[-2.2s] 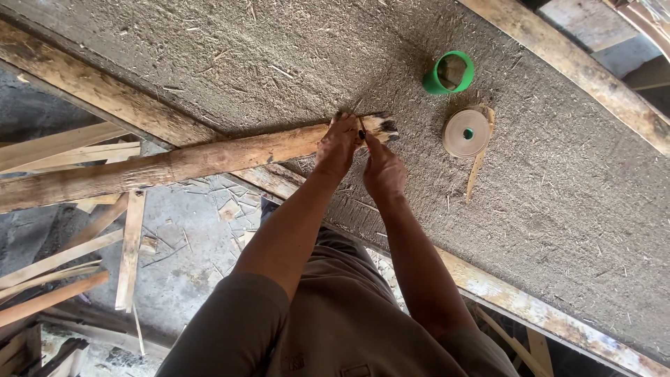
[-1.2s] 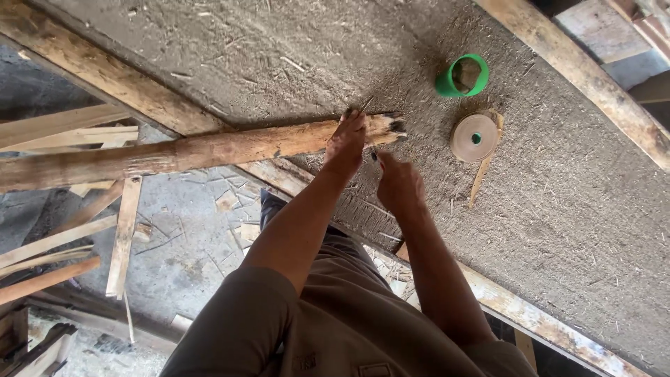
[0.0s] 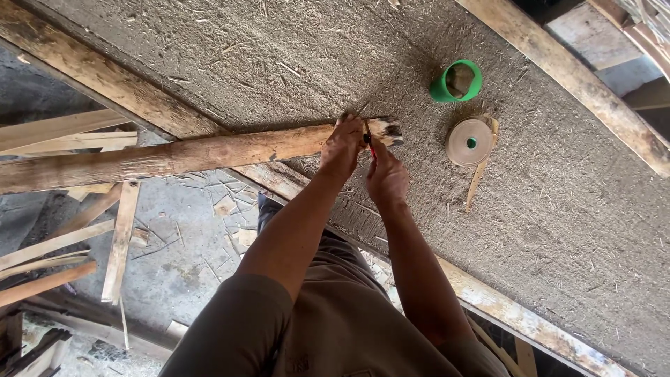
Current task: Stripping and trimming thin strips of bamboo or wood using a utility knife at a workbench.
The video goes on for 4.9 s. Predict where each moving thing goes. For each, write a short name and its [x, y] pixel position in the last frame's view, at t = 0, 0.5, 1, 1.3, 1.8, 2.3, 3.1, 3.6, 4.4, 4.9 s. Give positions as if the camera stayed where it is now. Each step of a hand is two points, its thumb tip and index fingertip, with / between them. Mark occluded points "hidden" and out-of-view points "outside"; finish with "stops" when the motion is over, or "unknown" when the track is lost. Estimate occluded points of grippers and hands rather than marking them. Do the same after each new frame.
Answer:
long thin wood strip: [197, 155] [193, 150] [196, 151] [198, 154] [195, 151] [195, 153] [197, 151] [201, 152] [203, 152] [209, 163]
red utility knife: [371, 149] [367, 139] [374, 163] [375, 172] [376, 149] [373, 149] [369, 144] [378, 176] [447, 207] [447, 207]
left hand: [361, 139]/[362, 128] [347, 137]/[359, 127] [347, 137]/[360, 130] [349, 137]/[358, 135] [355, 137]/[361, 132] [357, 138]/[363, 132] [348, 136]/[362, 130] [355, 134]/[360, 134] [357, 146]/[359, 111] [323, 150]/[313, 98]
right hand: [378, 151]/[371, 137] [380, 158]/[370, 136] [383, 174]/[371, 156] [382, 176]/[375, 167] [382, 151]/[377, 136] [378, 150]/[371, 137] [378, 170]/[372, 141] [385, 186]/[375, 170] [403, 146]/[421, 140] [405, 108]/[402, 105]

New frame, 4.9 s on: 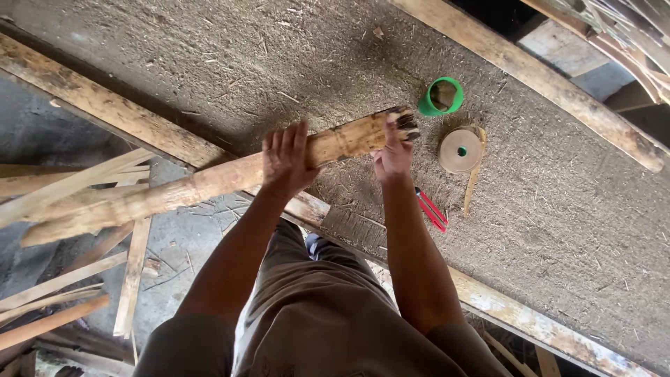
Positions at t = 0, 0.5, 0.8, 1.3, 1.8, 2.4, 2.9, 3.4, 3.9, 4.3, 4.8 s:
long thin wood strip: [209, 182] [218, 195] [221, 192] [213, 210] [204, 209] [212, 150] [222, 144] [216, 145] stops
red utility knife: [430, 209] [430, 209] [430, 209] [430, 209] [437, 195] [443, 181] [438, 160] [411, 128] [409, 126] [409, 143] [408, 123]
short blackened wood offcut: hidden hidden hidden hidden [405, 148] [401, 177] stops
left hand: [316, 164]/[302, 117] [298, 165]/[289, 128] [304, 179]/[296, 129] [313, 198]/[306, 141] [315, 191]/[309, 138] [338, 164]/[338, 106] [348, 160]/[341, 101] [341, 140]/[363, 117] stops
right hand: [388, 120]/[385, 118] [370, 117]/[386, 105] [378, 117]/[389, 109] [404, 126]/[414, 120] [403, 147]/[399, 153] [433, 197]/[447, 184] [433, 168]/[437, 167] [413, 139]/[411, 120] [416, 139]/[409, 119] [416, 160]/[405, 142] [413, 133]/[409, 115]

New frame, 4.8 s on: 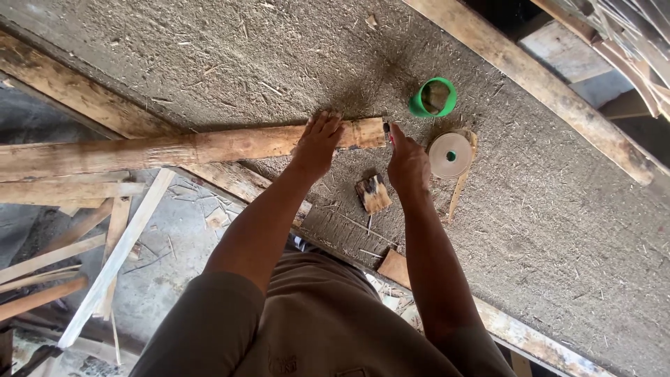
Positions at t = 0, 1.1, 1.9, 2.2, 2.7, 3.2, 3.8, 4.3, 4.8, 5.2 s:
long thin wood strip: [186, 149] [190, 144] [199, 152] [113, 187] [31, 223] outside outside [12, 216] [77, 163] [59, 111]
red utility knife: [389, 134] [394, 164] [426, 188] stops
short blackened wood offcut: [373, 194] [373, 194] [373, 196] [357, 238] hidden hidden hidden hidden hidden hidden
left hand: [322, 146]/[344, 125] [324, 150]/[342, 126] [314, 117]/[335, 72] [233, 105]/[206, 70] [54, 181]/[7, 135] [18, 210]/outside [60, 190]/[27, 145] [121, 130]/[92, 85] [180, 67]/[143, 9] [89, 36]/outside
right hand: [397, 142]/[393, 123] [398, 175]/[393, 154] [374, 194]/[387, 172] [375, 221]/[380, 221] [343, 276]/[351, 269] [272, 199]/[281, 175] [282, 173]/[282, 166] [273, 165]/[273, 152] [145, 134]/[142, 121] [139, 44]/[135, 44]

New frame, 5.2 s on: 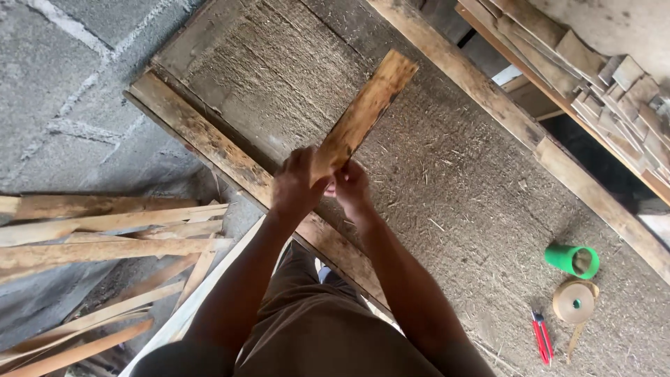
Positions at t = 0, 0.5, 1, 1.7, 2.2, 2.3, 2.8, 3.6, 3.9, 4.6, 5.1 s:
long thin wood strip: [277, 215] [249, 177] [219, 137] [210, 104] [214, 101] [213, 102] [220, 98] [199, 109] [202, 106] [185, 111] [185, 115]
red utility knife: [541, 335] [541, 335] [541, 335] [541, 335] [541, 335] [541, 335] [541, 335] [560, 342] [506, 231] [272, 52] [264, 52]
left hand: [331, 177]/[311, 145] [279, 179]/[264, 142] [255, 141]/[243, 110] [235, 98]/[233, 79] [243, 100]/[235, 78] [243, 101]/[232, 78] [237, 108]/[228, 90] [226, 109]/[219, 89] [231, 105]/[224, 81] [222, 107]/[212, 79] [224, 104]/[212, 78]
right hand: [338, 168]/[333, 165] [323, 103]/[321, 106] [352, 133]/[365, 126] [457, 238]/[476, 237] [467, 266]/[489, 268] [467, 269]/[486, 269] [538, 311]/[552, 309] [551, 349]/[562, 346] [517, 236]/[510, 239] [289, 67]/[261, 31] [288, 66]/[258, 37]

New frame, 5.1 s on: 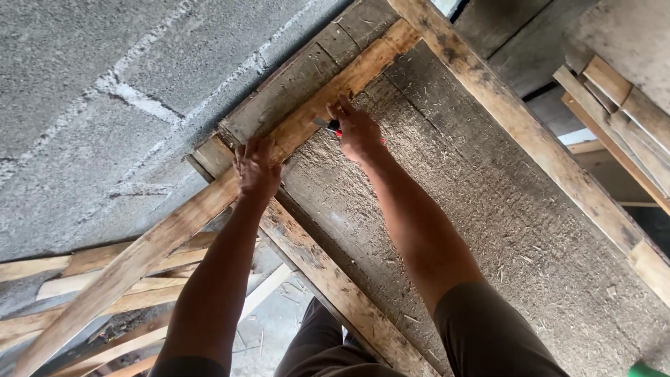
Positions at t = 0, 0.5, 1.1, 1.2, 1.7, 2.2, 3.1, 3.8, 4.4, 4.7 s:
long thin wood strip: [239, 178] [224, 187] [223, 189] [218, 192] [207, 203] [210, 206] [203, 212] [198, 214] stops
red utility knife: [338, 130] [337, 128] [334, 125] [332, 124] [327, 127] [320, 127] [256, 184] [248, 193] [233, 198] [225, 195]
left hand: [280, 167]/[272, 141] [276, 164]/[265, 143] [263, 161]/[265, 145] [271, 166]/[256, 145] [236, 192]/[232, 179] [240, 189]/[234, 186] [240, 195]/[232, 191] [228, 198]/[228, 191] [227, 193]/[228, 189] [222, 195]/[222, 187]
right hand: [353, 137]/[327, 103] [353, 137]/[326, 102] [345, 129]/[323, 97] [347, 134]/[321, 98] [339, 131]/[313, 97] [334, 130]/[315, 93] [263, 194]/[265, 184] [258, 198]/[260, 190] [253, 194]/[238, 183] [249, 193]/[235, 178]

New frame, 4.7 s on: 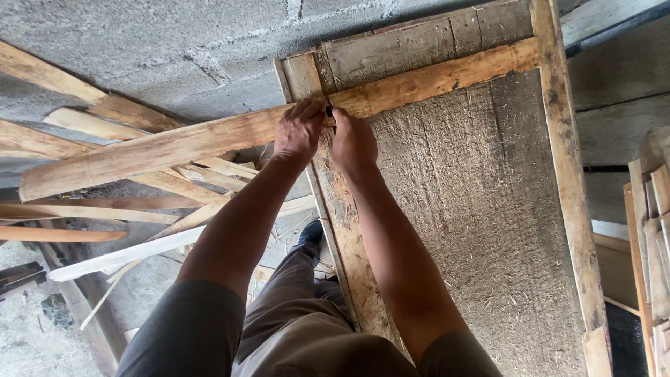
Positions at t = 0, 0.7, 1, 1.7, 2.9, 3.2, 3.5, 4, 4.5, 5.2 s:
long thin wood strip: [285, 121] [276, 121] [278, 120] [277, 116] [319, 131] [360, 206] [399, 286] [460, 320] [453, 298] [442, 288]
red utility knife: [331, 115] [341, 119] [343, 124] [345, 135] [434, 292] [456, 359] outside outside [499, 370] [493, 350]
left hand: [319, 115]/[324, 108] [320, 116]/[323, 104] [321, 118]/[324, 107] [316, 112]/[324, 104] [341, 145]/[344, 133] [368, 219]/[371, 212] [414, 304]/[426, 295] [468, 347]/[475, 341] [467, 327]/[482, 323] [468, 318]/[473, 310]
right hand: [344, 127]/[339, 107] [352, 134]/[341, 113] [352, 135]/[343, 115] [354, 144]/[346, 127] [429, 301]/[441, 288] [449, 364]/[465, 355] outside outside outside/[504, 362] [496, 361]/[496, 341]

